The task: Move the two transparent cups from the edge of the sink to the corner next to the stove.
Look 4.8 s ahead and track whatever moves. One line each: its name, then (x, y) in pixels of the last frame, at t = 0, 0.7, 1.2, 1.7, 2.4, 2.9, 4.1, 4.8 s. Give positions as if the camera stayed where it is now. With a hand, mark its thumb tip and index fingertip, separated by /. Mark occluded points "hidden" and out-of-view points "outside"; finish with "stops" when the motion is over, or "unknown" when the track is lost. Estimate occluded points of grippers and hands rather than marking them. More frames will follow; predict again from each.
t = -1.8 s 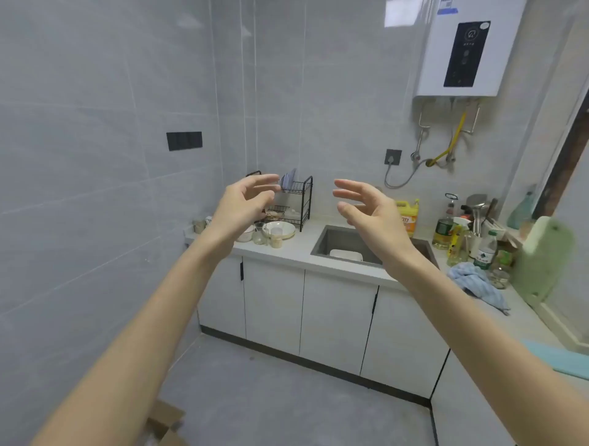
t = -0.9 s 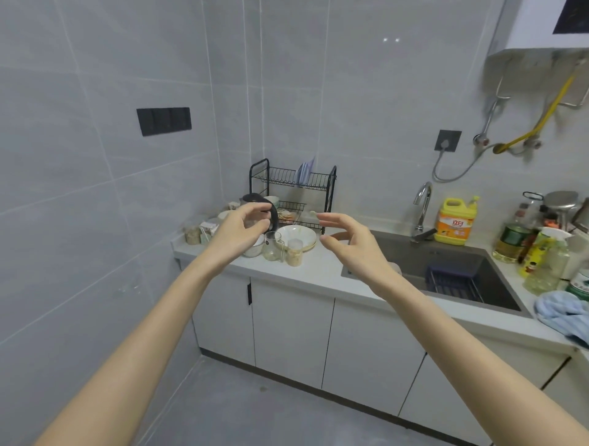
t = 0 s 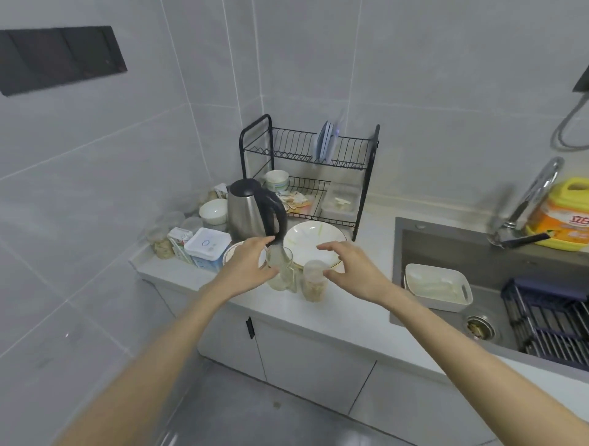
clear glass mug with handle: (281, 269) (285, 270) (299, 274) (364, 297) outside hidden hidden hidden
small translucent plastic cup: (314, 280) (313, 278) (328, 279) (407, 324) hidden hidden hidden hidden
left hand: (278, 268)/(274, 235) (280, 273)/(290, 246) (294, 279)/(301, 249) (359, 312)/(367, 270) outside unknown
right hand: (325, 271)/(318, 247) (308, 284)/(309, 259) (315, 284)/(326, 260) (385, 324)/(416, 300) unknown

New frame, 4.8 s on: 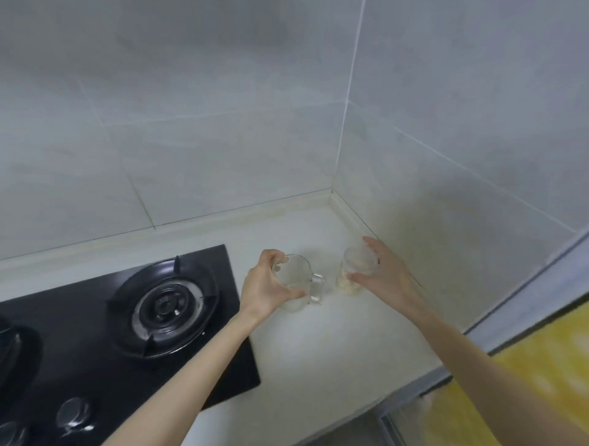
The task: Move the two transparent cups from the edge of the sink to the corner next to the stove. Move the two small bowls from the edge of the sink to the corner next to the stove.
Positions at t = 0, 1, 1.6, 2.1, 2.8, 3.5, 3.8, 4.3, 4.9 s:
clear glass mug with handle: (294, 279) (287, 220) (310, 202) (309, 200) (305, 212) (305, 212) hidden hidden hidden
small translucent plastic cup: (356, 269) (326, 199) (326, 194) (325, 193) hidden hidden hidden hidden hidden
left hand: (310, 293)/(284, 257) (301, 222)/(281, 203) (320, 205)/(304, 188) (318, 204)/(304, 187) (287, 177)/(282, 165) (33, 419)/(5, 389) unknown
right hand: (347, 276)/(360, 239) (322, 202)/(325, 190) (323, 202)/(325, 188) (328, 199)/(325, 186) (309, 176)/(299, 159) (129, 317)/(92, 298) outside unknown

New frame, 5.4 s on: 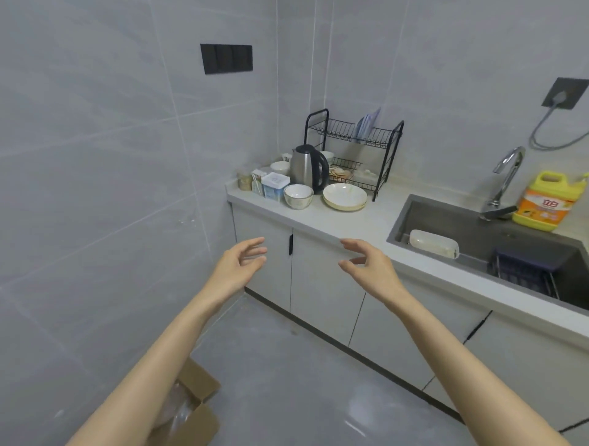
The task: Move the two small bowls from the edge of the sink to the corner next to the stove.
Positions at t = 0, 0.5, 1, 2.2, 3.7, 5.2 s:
two stacked small red-rimmed bowls: (298, 196) (298, 196) (298, 196) (306, 198) outside hidden
left hand: (264, 256)/(265, 237) (267, 199)/(269, 191) (284, 188)/(281, 188) (293, 192)/(294, 197) (569, 332)/(569, 339) unknown
right hand: (340, 260)/(340, 238) (315, 199)/(317, 193) (313, 189)/(314, 191) (313, 197)/(314, 201) outside unknown

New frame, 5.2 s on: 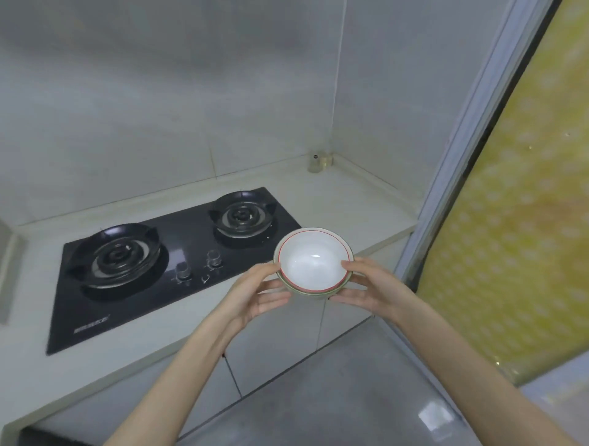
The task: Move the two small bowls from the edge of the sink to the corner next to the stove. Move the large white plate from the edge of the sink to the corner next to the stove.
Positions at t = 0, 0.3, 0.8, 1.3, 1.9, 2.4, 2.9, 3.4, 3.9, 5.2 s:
two stacked small red-rimmed bowls: (314, 262) (333, 223) (341, 197) (343, 181) (341, 178) stops
left hand: (282, 266)/(283, 267) (310, 223)/(312, 226) (326, 194)/(325, 195) (333, 178)/(333, 179) (333, 175)/(332, 174) (331, 177)/(328, 178) (317, 177)/(315, 176) (286, 234)/(274, 237) outside unknown
right hand: (338, 268)/(341, 266) (353, 223)/(354, 225) (355, 196)/(354, 197) (356, 180)/(352, 179) (352, 178)/(350, 177) (353, 177)/(351, 182) (330, 171)/(327, 174) (283, 220)/(277, 226) outside unknown

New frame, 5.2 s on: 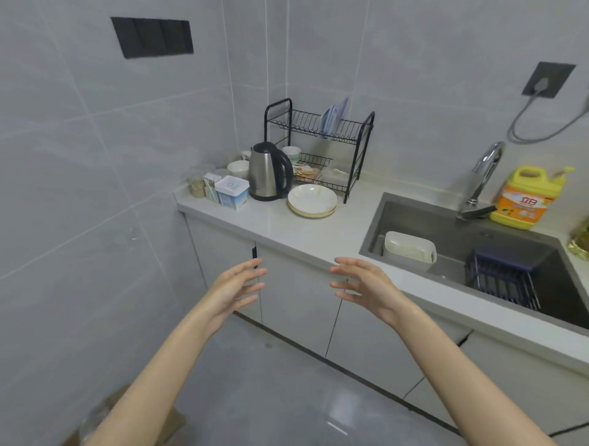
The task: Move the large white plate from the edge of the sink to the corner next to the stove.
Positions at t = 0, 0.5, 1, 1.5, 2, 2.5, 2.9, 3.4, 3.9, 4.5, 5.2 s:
large white plate with green streaks: (312, 200) (312, 200) (312, 200) (312, 201) (310, 207) (325, 198) (366, 218) (480, 388) hidden hidden hidden
left hand: (262, 272)/(263, 260) (273, 208)/(276, 204) (288, 196)/(287, 198) (291, 199)/(293, 196) (288, 201)/(291, 201) (300, 181)/(305, 183) (340, 194)/(350, 198) (447, 313)/(468, 318) outside unknown
right hand: (338, 268)/(335, 261) (328, 212)/(327, 213) (333, 203)/(332, 205) (331, 207)/(330, 205) (329, 215)/(330, 215) (339, 215)/(343, 214) (374, 245)/(383, 246) outside unknown

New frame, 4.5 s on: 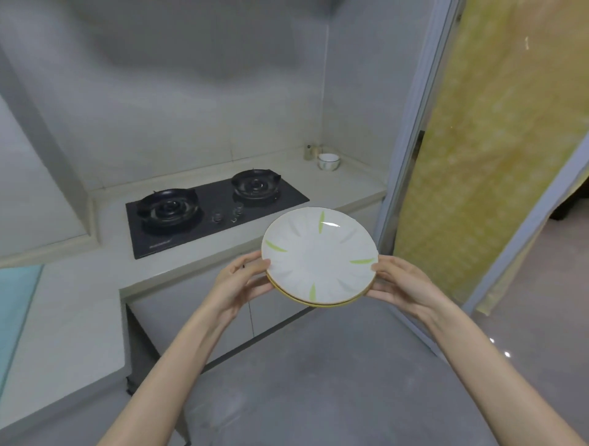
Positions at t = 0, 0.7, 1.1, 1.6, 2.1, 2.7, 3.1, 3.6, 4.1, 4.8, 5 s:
large white plate with green streaks: (319, 257) (346, 188) (340, 179) (324, 178) (314, 178) (314, 173) (313, 173) (298, 164) (289, 157) (293, 147) (293, 147)
left hand: (269, 264)/(268, 254) (320, 189)/(317, 187) (321, 180)/(318, 179) (309, 181)/(305, 182) (303, 182)/(298, 182) (306, 179)/(305, 177) (309, 179)/(308, 183) (294, 172)/(297, 174) (284, 163)/(287, 166) (288, 154)/(289, 154) (286, 151)/(284, 151)
right hand: (371, 268)/(363, 261) (376, 192)/(373, 190) (364, 182)/(361, 182) (344, 180)/(342, 180) (332, 179)/(330, 180) (330, 177)/(328, 178) (329, 178)/(326, 180) (317, 169)/(312, 173) (306, 161)/(302, 165) (303, 153)/(299, 155) (299, 145)/(294, 147)

